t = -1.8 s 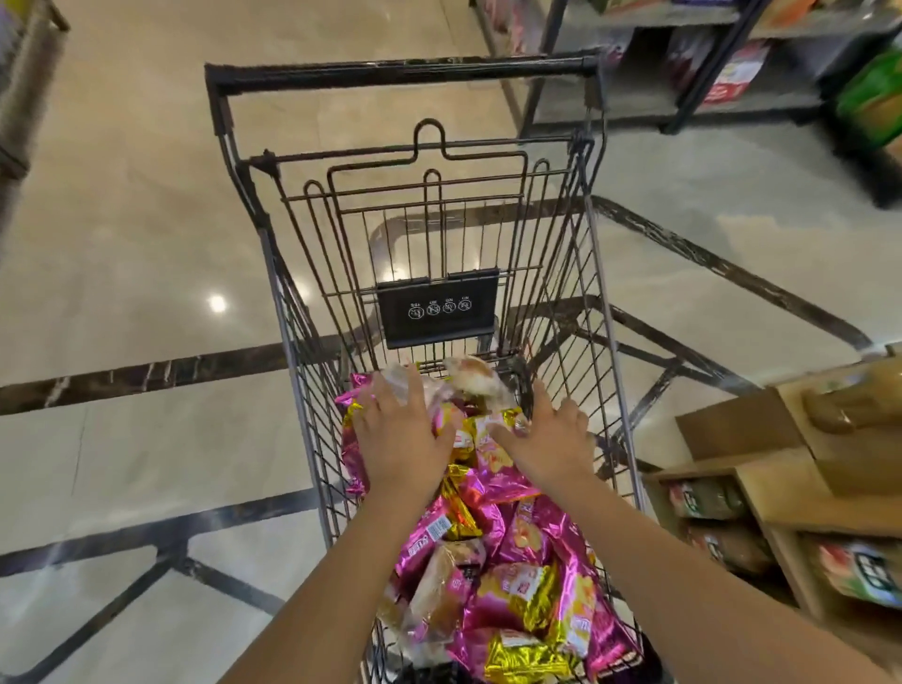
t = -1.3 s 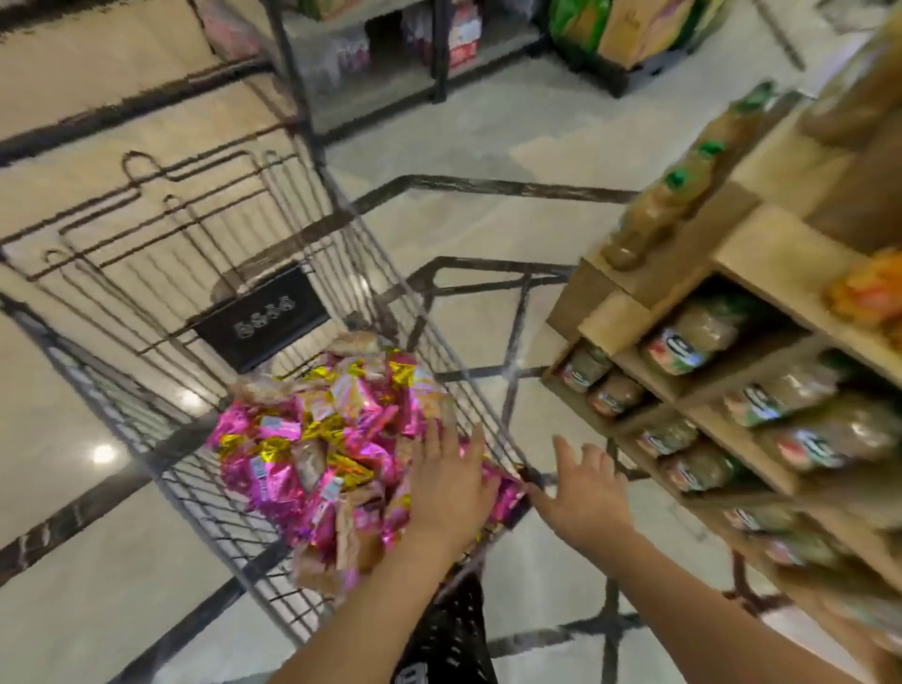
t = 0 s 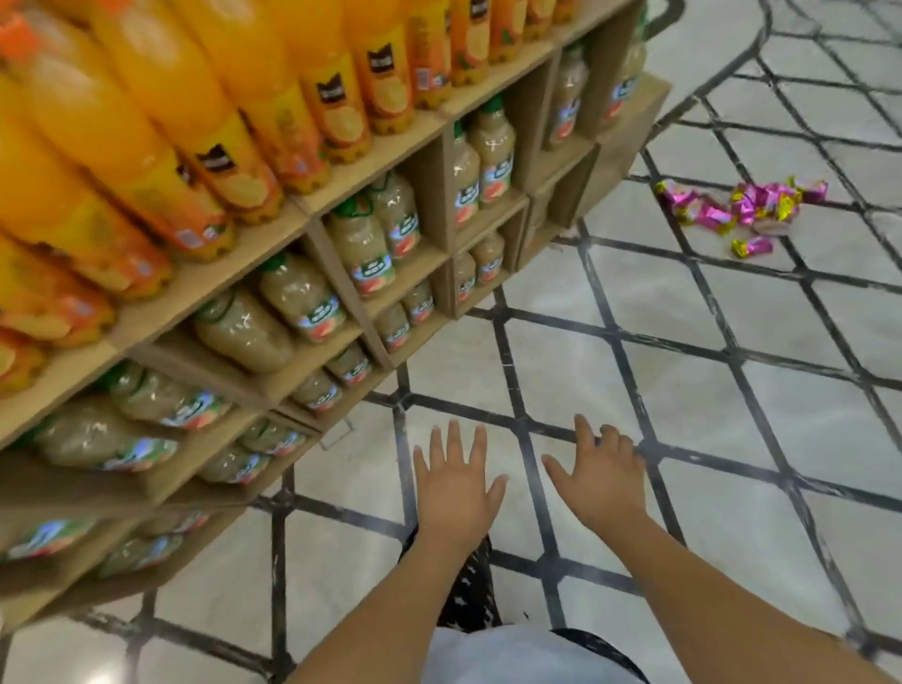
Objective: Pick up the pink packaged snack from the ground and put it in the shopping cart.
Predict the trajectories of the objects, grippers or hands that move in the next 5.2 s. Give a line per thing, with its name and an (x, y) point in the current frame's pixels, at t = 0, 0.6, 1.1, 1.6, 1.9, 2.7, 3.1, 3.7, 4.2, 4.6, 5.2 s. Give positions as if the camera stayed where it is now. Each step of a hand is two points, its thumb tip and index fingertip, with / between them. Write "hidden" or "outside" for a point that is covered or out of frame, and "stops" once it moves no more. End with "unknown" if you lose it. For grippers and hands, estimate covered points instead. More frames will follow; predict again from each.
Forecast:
pink and gold snack packet: (716, 219) (716, 219) (716, 219) (716, 219) (716, 219) (716, 219) (716, 219) (716, 224) (754, 195) (822, 137) outside
pink and gold snack packet: (753, 247) (753, 247) (753, 247) (753, 247) (753, 247) (753, 247) (753, 247) (750, 242) (778, 228) (856, 147) outside
left hand: (500, 474)/(476, 439) (606, 229)/(594, 185) (830, 94)/(807, 56) (866, 38)/(852, 9) (879, 11)/outside (780, 170)/(779, 147) (740, 210)/(748, 190) (710, 231)/(731, 212) (756, 201)/(768, 176) (825, 143)/(837, 115) outside
right hand: (548, 448)/(580, 410) (663, 237)/(711, 217) outside outside outside (802, 188)/(827, 191) (755, 221)/(777, 226) (736, 241)/(765, 233) (774, 227)/(798, 224) (850, 148)/(877, 135) outside

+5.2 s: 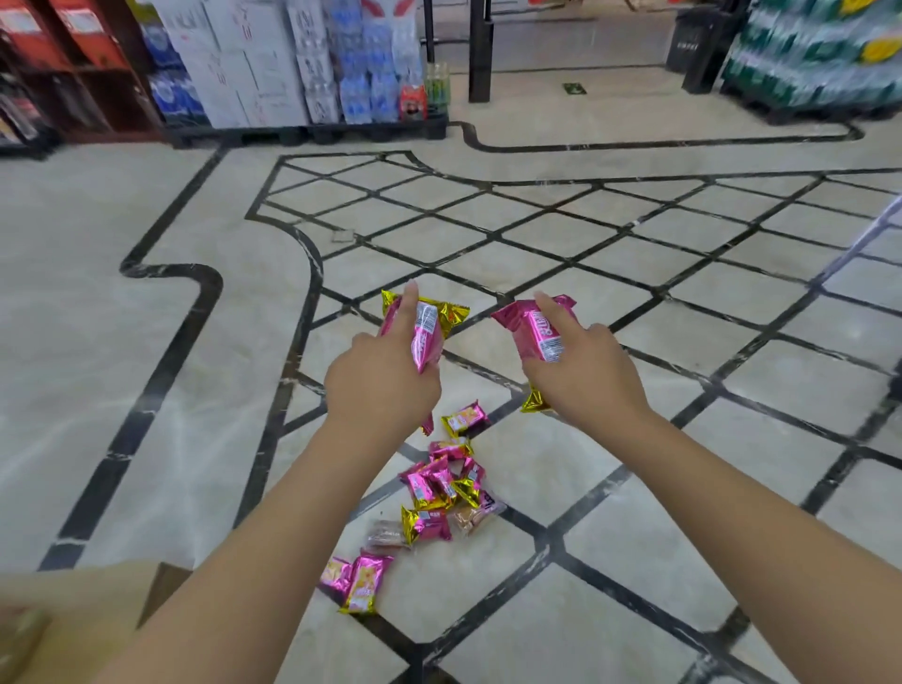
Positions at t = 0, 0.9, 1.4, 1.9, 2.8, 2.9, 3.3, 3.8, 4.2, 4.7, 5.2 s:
pink and gold snack packet: (424, 336) (311, 576) hidden hidden hidden hidden hidden hidden hidden hidden hidden
pink and gold snack packet: (537, 341) outside hidden hidden hidden hidden hidden hidden hidden hidden hidden
left hand: (433, 345)/(407, 270) (333, 638)/(287, 406) unknown
right hand: (526, 341)/(541, 285) outside unknown

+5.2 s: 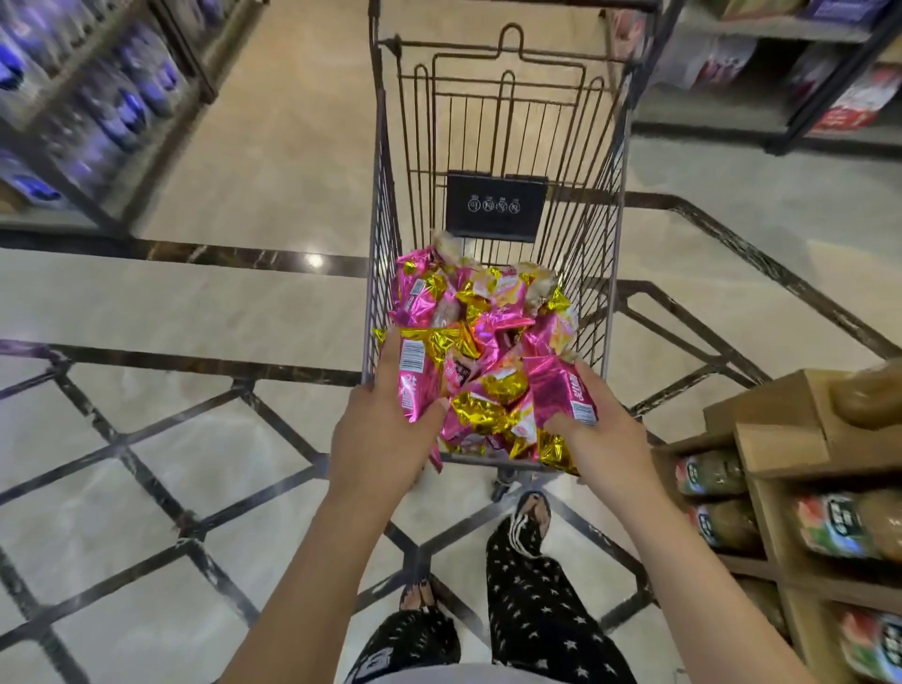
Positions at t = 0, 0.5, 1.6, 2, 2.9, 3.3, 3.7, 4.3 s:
pink and gold snack packet: (420, 378) (473, 268) hidden hidden hidden hidden hidden hidden
pink and gold snack packet: (560, 403) (567, 259) hidden hidden hidden hidden hidden hidden
left hand: (445, 391)/(386, 321) (493, 276)/(434, 230) (595, 536)/(615, 466) outside unknown
right hand: (549, 404)/(575, 354) (566, 261)/(589, 218) (660, 653)/outside outside unknown

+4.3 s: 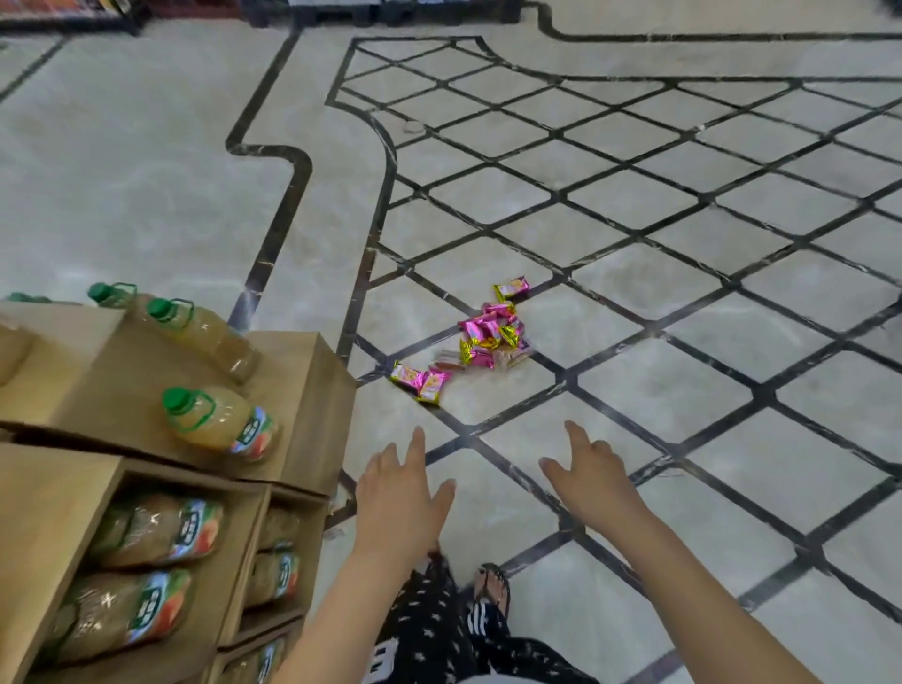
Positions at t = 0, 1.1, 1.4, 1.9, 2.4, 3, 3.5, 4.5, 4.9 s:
pink and gold snack packet: (433, 385) (433, 385) (433, 385) (431, 364) (441, 275) (509, 193) (629, 311) outside outside
pink and gold snack packet: (478, 355) (478, 355) (478, 355) (482, 337) (526, 255) (631, 241) (712, 436) outside outside
left hand: (451, 470)/(414, 419) (453, 376)/(435, 359) (450, 397)/(432, 376) (443, 371)/(426, 353) (455, 287)/(430, 256) (522, 214)/(515, 165) (627, 332)/(658, 286) outside outside
right hand: (542, 452)/(569, 416) (490, 344)/(486, 318) (481, 368)/(469, 341) (481, 347)/(477, 319) (520, 263)/(529, 225) (614, 239)/(671, 205) (693, 421)/(787, 436) outside outside

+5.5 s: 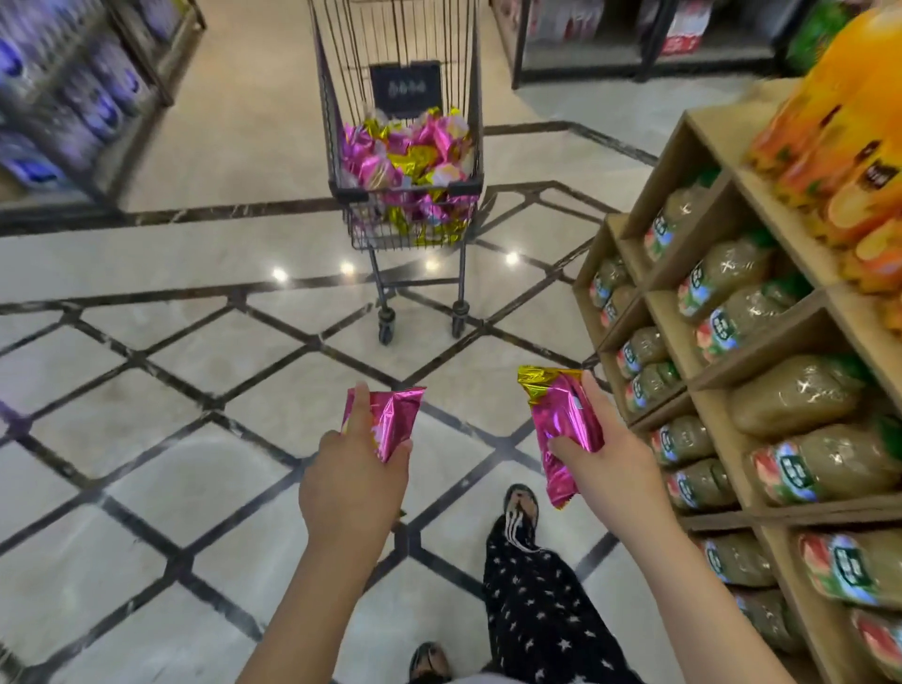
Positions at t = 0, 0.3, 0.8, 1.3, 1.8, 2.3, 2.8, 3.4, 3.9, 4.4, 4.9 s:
pink and gold snack packet: (381, 426) (431, 257) (391, 117) (330, 44) (357, 11) (349, 2) hidden hidden hidden hidden hidden
pink and gold snack packet: (562, 424) (598, 256) (520, 127) (439, 69) (449, 21) (412, 13) hidden hidden hidden hidden hidden
left hand: (404, 431)/(353, 373) (450, 263)/(406, 216) (408, 122)/(367, 78) (340, 47)/(304, 12) (368, 16)/outside outside (387, 44)/(370, 29) (500, 84)/(511, 66) (581, 225)/(610, 205) (642, 483)/(712, 475) outside
right hand: (558, 431)/(586, 362) (591, 260)/(617, 207) (514, 126)/(533, 85) (431, 69)/(451, 40) (442, 21)/outside (401, 10)/outside (440, 70)/(475, 65) (512, 116)/(556, 126) (587, 285)/(627, 323) (629, 570)/(656, 671) outside

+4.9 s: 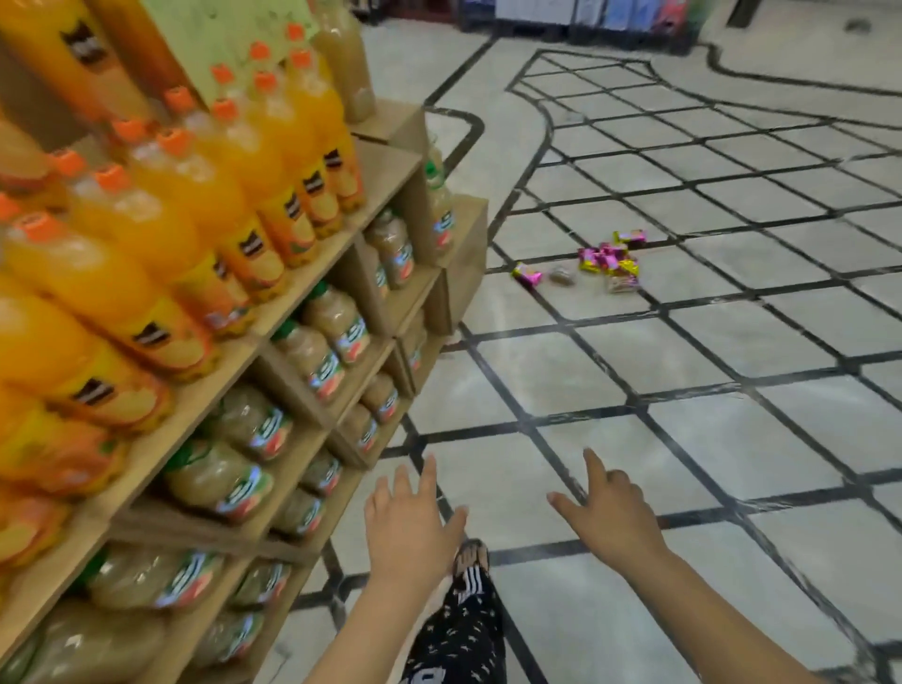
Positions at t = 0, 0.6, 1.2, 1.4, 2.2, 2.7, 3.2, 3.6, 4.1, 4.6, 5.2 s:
clear-wrapped cake with dark print: (562, 275) (562, 275) (562, 275) (562, 275) (562, 275) (562, 275) (567, 277) (575, 248) (605, 196) (673, 43) (724, 5)
clear-wrapped bread with pink label: (622, 283) (622, 283) (622, 283) (622, 283) (622, 283) (622, 283) (619, 286) (626, 251) (661, 207) (756, 54) (821, 34)
left hand: (465, 496)/(427, 447) (578, 273)/(556, 243) (644, 163)/(624, 147) (638, 161)/(623, 145) (603, 255)/(593, 246) (557, 293)/(570, 271) (570, 284)/(574, 263) (581, 247)/(574, 226) (614, 194)/(605, 176) (685, 42)/(679, 13) (739, 6)/outside
right hand: (549, 486)/(591, 443) (645, 304)/(690, 294) (708, 182)/(734, 173) (699, 177)/(723, 172) (621, 271)/(628, 256) (625, 293)/(610, 276) (618, 294)/(614, 271) (620, 255)/(628, 238) (654, 211)/(666, 188) (746, 58)/(769, 22) (801, 32)/outside

